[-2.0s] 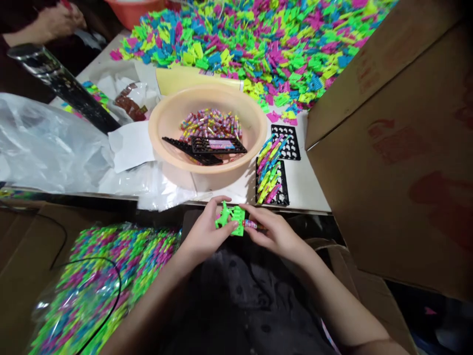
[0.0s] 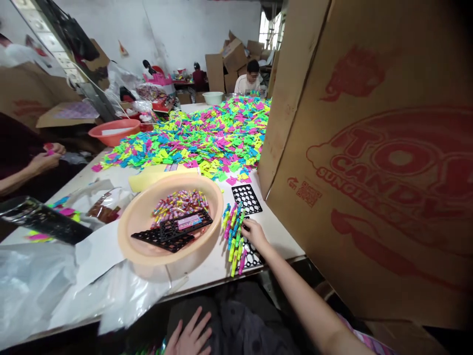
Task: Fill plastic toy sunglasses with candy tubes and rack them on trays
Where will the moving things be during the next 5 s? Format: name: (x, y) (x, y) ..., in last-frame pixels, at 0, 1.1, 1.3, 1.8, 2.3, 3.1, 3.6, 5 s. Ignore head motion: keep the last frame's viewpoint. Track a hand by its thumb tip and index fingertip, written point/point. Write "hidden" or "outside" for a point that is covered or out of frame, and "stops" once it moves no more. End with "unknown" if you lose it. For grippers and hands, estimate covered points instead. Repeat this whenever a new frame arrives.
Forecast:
yellow plastic toy sunglasses: hidden hidden (238, 175) (171, 232) (183, 252) (181, 263) (183, 267) (247, 228)
small candy tube: hidden hidden (166, 222) (179, 236) (210, 232) (201, 258) (203, 262) hidden
left hand: (188, 324)/(200, 310) (168, 191)/(170, 195) (161, 219)/(168, 219) (169, 244)/(184, 236) (184, 256)/(180, 246) (187, 260)/(191, 251) (193, 263)/(194, 252) (194, 205)/(189, 202)
right hand: (241, 226)/(238, 227) (237, 176)/(239, 169) (233, 175)/(235, 174) (192, 242)/(178, 238) (207, 241)/(202, 233) (196, 263)/(193, 262) (200, 269)/(196, 270) (246, 231)/(241, 229)

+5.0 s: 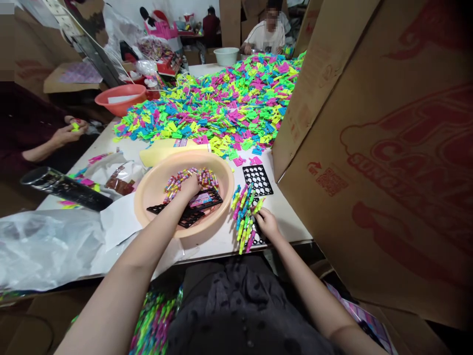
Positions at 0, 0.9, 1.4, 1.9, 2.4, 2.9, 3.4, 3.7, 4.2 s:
pink plastic toy sunglasses: hidden hidden hidden (245, 143) (191, 260) (201, 299) (210, 313) (210, 304) (245, 258)
small candy tube: hidden (217, 215) (193, 224) (165, 233) (218, 237) (221, 293) (225, 314) (223, 301) hidden
left hand: (203, 184)/(198, 180) (206, 215)/(201, 213) (195, 226)/(197, 221) (167, 234)/(172, 228) (194, 250)/(191, 247) (205, 294)/(203, 284) (220, 313)/(215, 308) (221, 305)/(212, 303) (197, 291)/(220, 295)
right hand: (255, 213)/(249, 211) (263, 208)/(258, 200) (251, 144)/(253, 144) (241, 151)/(246, 153) (215, 245)/(212, 245) (217, 297)/(217, 294) (224, 319)/(223, 322) (222, 305)/(224, 311) (257, 265)/(254, 259)

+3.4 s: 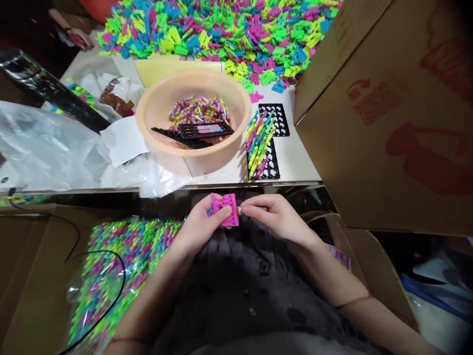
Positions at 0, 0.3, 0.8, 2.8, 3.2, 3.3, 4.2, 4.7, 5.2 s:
pink plastic toy sunglasses: (225, 209) (223, 208) (263, 170) hidden hidden hidden hidden hidden hidden
translucent plastic bag: (48, 150) (48, 150) (48, 150) (48, 150) (48, 150) (48, 150) (51, 162) (67, 167) (67, 167)
white tissue: hidden hidden hidden hidden hidden hidden outside outside (7, 139)
left hand: (236, 207)/(229, 208) (234, 208)/(224, 208) (212, 193)/(233, 200) (147, 214)/(156, 202) (48, 191)/(36, 179) (5, 166)/outside outside unknown
right hand: (241, 210)/(238, 216) (235, 209)/(235, 216) (276, 175)/(272, 171) unknown

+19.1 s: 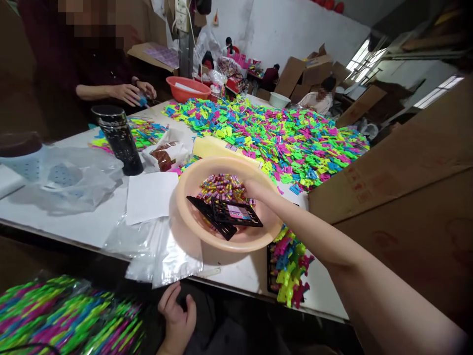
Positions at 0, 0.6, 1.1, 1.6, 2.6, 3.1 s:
pink plastic toy sunglasses: hidden hidden (286, 188) (286, 340) (253, 298) (261, 311)
small candy tube: hidden hidden hidden hidden (287, 324) (280, 330)
left hand: (186, 292)/(178, 286) (188, 288)/(185, 284) (193, 289)/(189, 281) (288, 351)/(276, 315) (263, 308)/(260, 298) (258, 315)/(261, 301)
right hand: (235, 187)/(237, 183) (266, 170)/(264, 169) (277, 187)/(278, 187) (310, 343)/(289, 323) (297, 332)/(279, 323) (267, 327)/(263, 325)

